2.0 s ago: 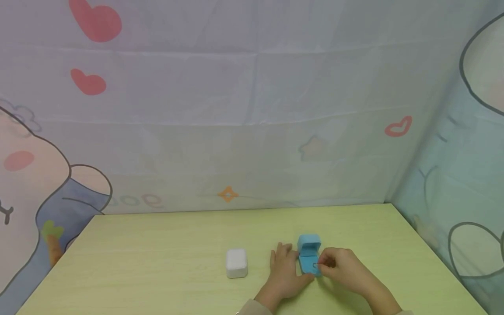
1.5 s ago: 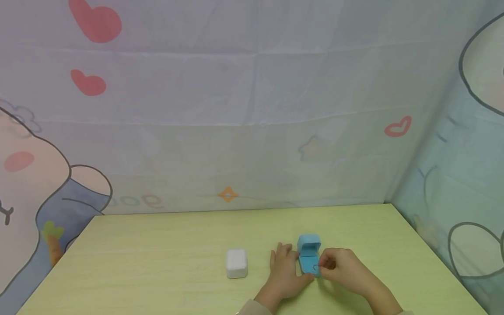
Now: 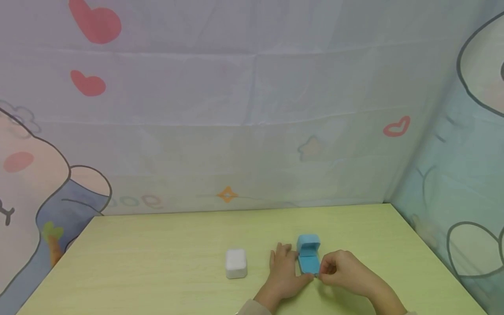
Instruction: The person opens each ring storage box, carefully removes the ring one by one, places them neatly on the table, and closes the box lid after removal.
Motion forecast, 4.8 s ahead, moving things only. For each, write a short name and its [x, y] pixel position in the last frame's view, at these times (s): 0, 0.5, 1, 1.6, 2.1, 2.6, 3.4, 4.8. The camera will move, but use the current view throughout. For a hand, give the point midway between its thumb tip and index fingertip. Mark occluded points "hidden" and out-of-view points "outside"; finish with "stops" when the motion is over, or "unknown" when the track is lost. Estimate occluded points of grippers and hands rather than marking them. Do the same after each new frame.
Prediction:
small metal ring: [317, 276] [318, 278] [318, 280] [318, 284] [317, 290] [317, 294] [316, 300] [314, 308]
right hand: [313, 270] [314, 273] [314, 274] [313, 278] [313, 282] [312, 285] [310, 290] [311, 298]

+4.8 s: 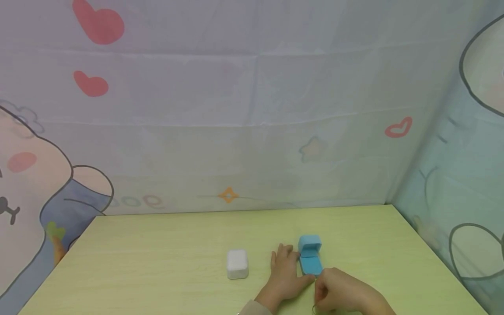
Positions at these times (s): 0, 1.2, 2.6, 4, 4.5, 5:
right hand: [312, 299] [313, 306] [309, 287] [308, 256] [310, 249] [309, 243]

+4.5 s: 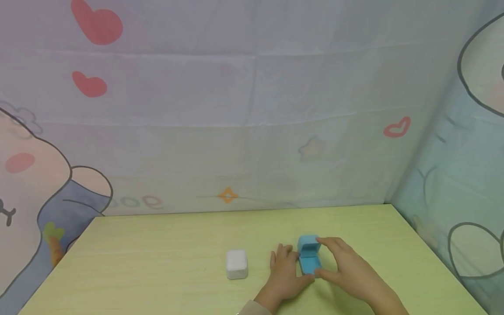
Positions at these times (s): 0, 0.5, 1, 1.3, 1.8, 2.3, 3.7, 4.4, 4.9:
right hand: [310, 248] [309, 243] [308, 239] [309, 236] [313, 233] [316, 232] [313, 235] stops

